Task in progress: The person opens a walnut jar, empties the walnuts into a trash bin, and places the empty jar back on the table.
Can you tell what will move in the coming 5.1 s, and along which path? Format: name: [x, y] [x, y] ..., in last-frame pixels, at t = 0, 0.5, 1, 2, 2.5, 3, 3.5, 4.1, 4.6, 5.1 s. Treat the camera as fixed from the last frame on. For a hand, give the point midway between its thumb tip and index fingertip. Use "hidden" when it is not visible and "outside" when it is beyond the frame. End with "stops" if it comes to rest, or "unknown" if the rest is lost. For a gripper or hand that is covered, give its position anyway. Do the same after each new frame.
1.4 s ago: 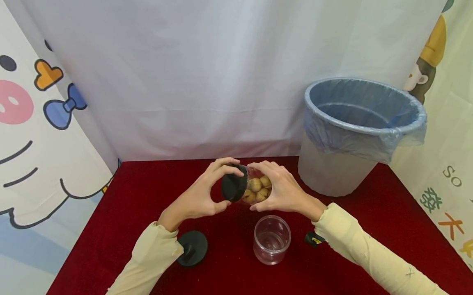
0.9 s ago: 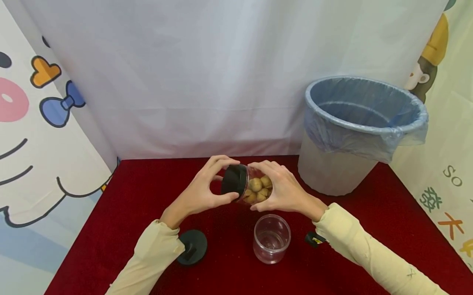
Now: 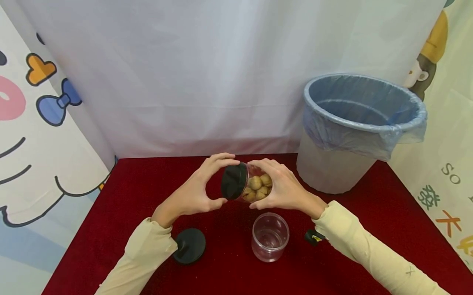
black round jar lid: [234, 181] [233, 181] [233, 182] [231, 179] [226, 177] [222, 177] [215, 180] [209, 181] [207, 184] [207, 186]
left hand: [230, 180] [232, 183] [234, 182] [234, 173] [231, 172] [227, 171] [221, 174] [217, 177] [215, 179] [215, 182]

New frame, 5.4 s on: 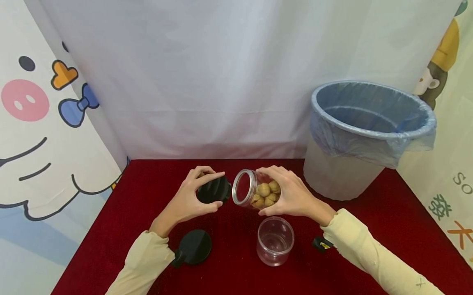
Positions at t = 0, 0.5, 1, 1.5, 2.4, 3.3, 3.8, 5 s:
clear plastic jar with silver rim: [258, 189] [259, 190] [260, 191] [260, 192] [262, 193] [265, 191] [267, 191] [278, 185]
black round jar lid: [214, 190] [213, 193] [210, 198] [206, 200] [205, 204] [205, 207] [207, 208] [205, 213]
bunch of walnuts: [265, 194] [267, 195] [267, 196] [268, 197] [270, 198] [273, 197] [275, 196] [287, 191]
left hand: [221, 186] [221, 190] [218, 193] [214, 195] [212, 199] [211, 202] [213, 204] [215, 195]
right hand: [253, 190] [255, 191] [255, 192] [255, 193] [258, 193] [260, 192] [264, 192] [274, 186]

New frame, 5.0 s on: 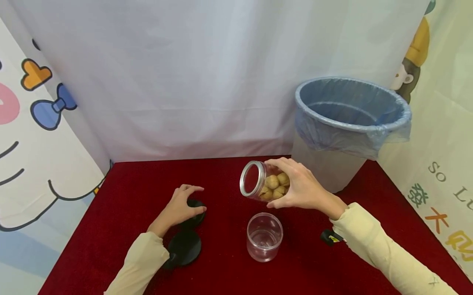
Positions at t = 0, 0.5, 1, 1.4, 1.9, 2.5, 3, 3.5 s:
clear plastic jar with silver rim: [265, 181] [275, 176] [287, 172] [296, 168] [316, 165] [339, 161] [353, 160] [368, 156]
bunch of walnuts: [274, 187] [284, 181] [297, 178] [306, 175] [326, 172] [349, 168] [364, 168] [379, 164]
left hand: [204, 195] [212, 181] [222, 169] [230, 160] [246, 147] [262, 135] [278, 127] [290, 120]
right hand: [261, 183] [270, 177] [281, 173] [290, 170] [309, 167] [329, 164] [343, 163] [356, 159]

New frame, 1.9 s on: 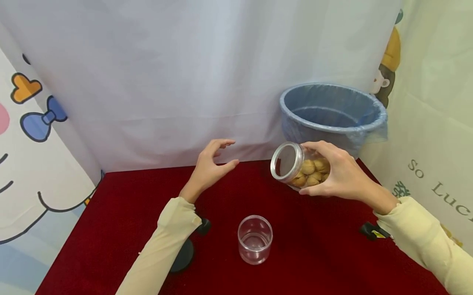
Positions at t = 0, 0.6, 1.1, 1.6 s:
clear plastic jar with silver rim: [301, 166] [322, 162] [335, 160] [348, 156]
bunch of walnuts: [310, 173] [331, 168] [346, 167] [359, 163]
left hand: [234, 152] [249, 140] [264, 131] [275, 125]
right hand: [294, 169] [314, 165] [326, 164] [338, 160]

